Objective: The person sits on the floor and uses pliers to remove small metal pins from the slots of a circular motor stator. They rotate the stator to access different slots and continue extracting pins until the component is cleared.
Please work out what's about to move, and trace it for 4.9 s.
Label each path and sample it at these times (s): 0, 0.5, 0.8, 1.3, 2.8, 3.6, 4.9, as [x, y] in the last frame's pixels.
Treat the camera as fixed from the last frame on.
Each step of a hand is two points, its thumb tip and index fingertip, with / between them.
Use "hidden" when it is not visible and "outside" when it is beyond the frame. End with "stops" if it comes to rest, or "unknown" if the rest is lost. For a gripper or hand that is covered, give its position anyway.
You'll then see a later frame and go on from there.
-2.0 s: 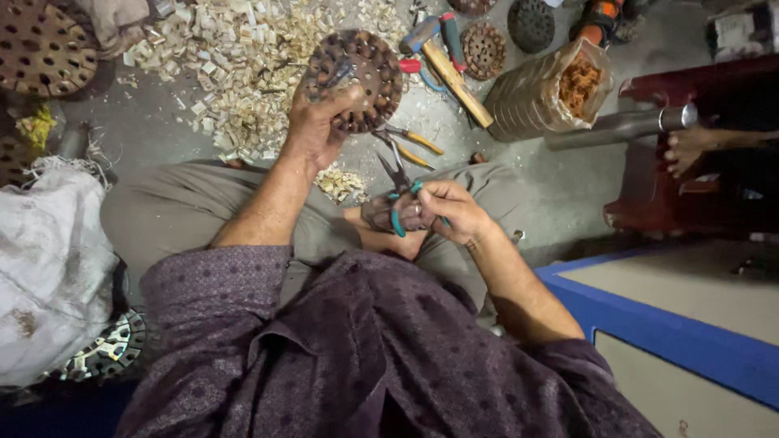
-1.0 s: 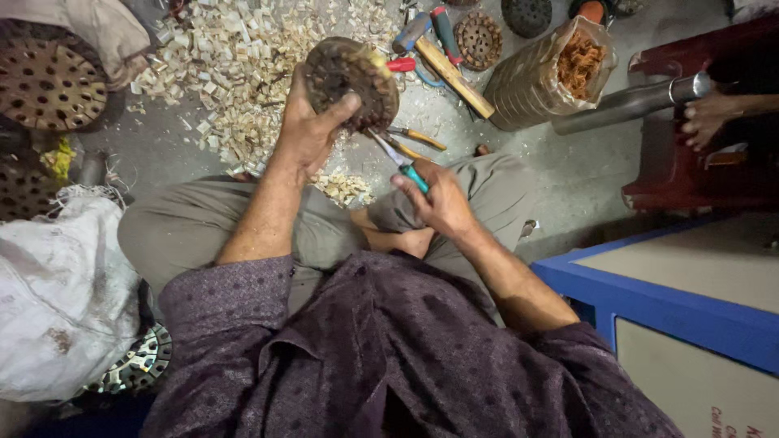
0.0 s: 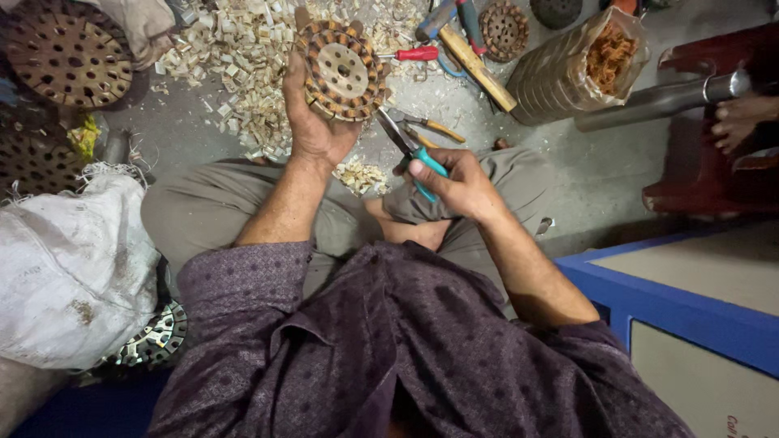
round slotted motor stator with copper windings: [341, 71] [347, 69] [364, 69] [364, 81] [358, 95] [357, 84] [376, 100]
teal-handled long-nose pliers: [414, 152] [405, 153] [421, 143] [411, 152] [598, 108] [422, 153] [417, 161]
left hand: [293, 64]/[339, 37] [314, 67]/[352, 37] [350, 84]/[332, 35] [370, 91]/[339, 42] [363, 102]/[344, 79] [361, 92]/[348, 72] [380, 107]/[367, 80]
right hand: [412, 167]/[408, 175] [407, 162]/[407, 180] [415, 160]/[416, 169] [410, 159]/[410, 180] [596, 123]/[612, 122] [422, 167]/[425, 174] [412, 174]/[427, 178]

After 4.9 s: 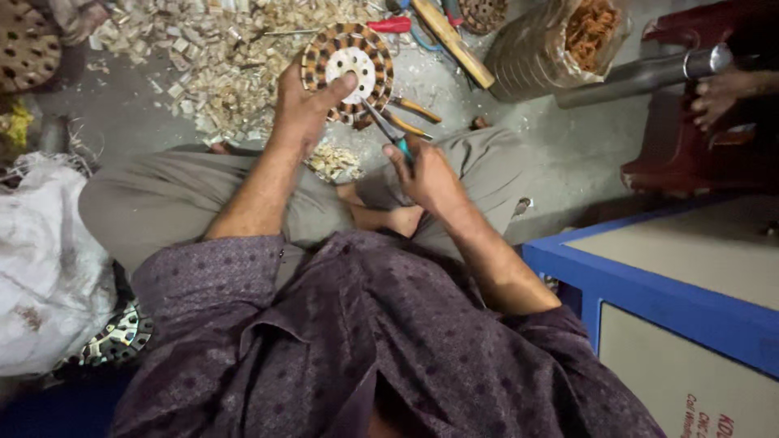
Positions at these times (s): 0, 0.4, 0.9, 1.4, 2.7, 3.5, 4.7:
round slotted motor stator with copper windings: [347, 73] [353, 74] [356, 74] [363, 84] [314, 50] [326, 52] [362, 81]
teal-handled long-nose pliers: [394, 139] [399, 142] [403, 144] [397, 172] [597, 59] [403, 124] [394, 175]
left hand: [351, 80]/[337, 51] [357, 79]/[337, 52] [361, 83]/[342, 51] [353, 92]/[344, 52] [320, 64]/[297, 30] [334, 65]/[310, 34] [356, 97]/[350, 52]
right hand: [390, 152]/[406, 156] [393, 155]/[412, 147] [397, 158]/[412, 160] [419, 160]/[415, 197] [601, 79]/[612, 67] [403, 140]/[410, 146] [410, 175]/[407, 204]

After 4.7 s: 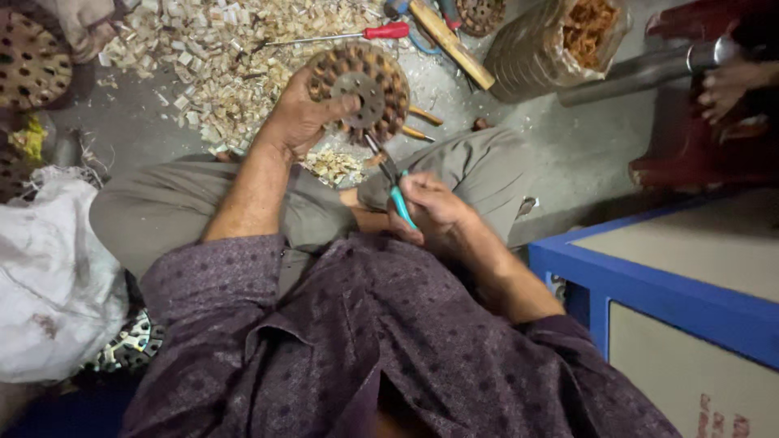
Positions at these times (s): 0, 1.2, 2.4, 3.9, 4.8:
round slotted motor stator with copper windings: [358, 92] [323, 66] [346, 89] [351, 91] [326, 69]
teal-handled long-nose pliers: [394, 184] [411, 138] [393, 175] [417, 145] [402, 144]
left hand: [353, 109]/[345, 65] [332, 82]/[305, 55] [345, 99]/[322, 61] [359, 110]/[328, 80] [329, 78]/[307, 63]
right hand: [410, 183]/[409, 211] [421, 155]/[420, 157] [411, 163]/[400, 192] [433, 163]/[439, 147] [407, 162]/[414, 163]

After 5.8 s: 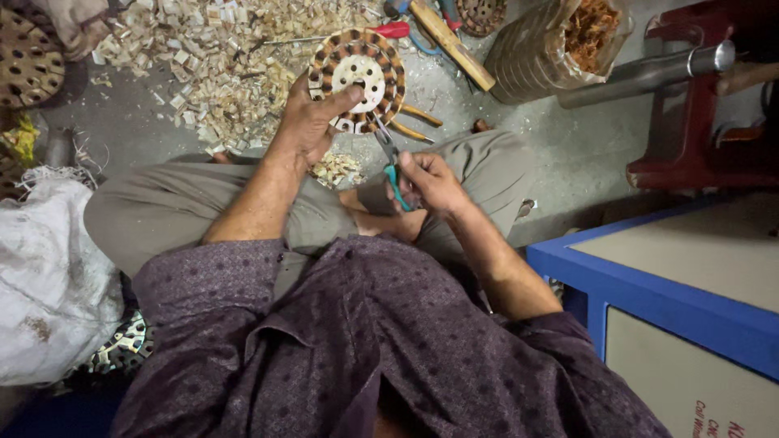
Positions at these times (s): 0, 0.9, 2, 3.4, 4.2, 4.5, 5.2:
round slotted motor stator with copper windings: [357, 82] [383, 116] [331, 76] [348, 73] [356, 84] [353, 90] [314, 84]
teal-handled long-nose pliers: [393, 162] [371, 192] [402, 143] [389, 154] [385, 146] [395, 163] [411, 106]
left hand: [355, 94]/[330, 67] [371, 130]/[377, 105] [340, 83]/[319, 59] [344, 82]/[338, 55] [362, 88]/[338, 64] [357, 95]/[323, 65] [319, 85]/[290, 75]
right hand: [410, 154]/[396, 182] [368, 189]/[378, 192] [405, 157]/[405, 166] [405, 150]/[398, 180] [381, 157]/[396, 156] [405, 170]/[410, 158] [410, 120]/[418, 116]

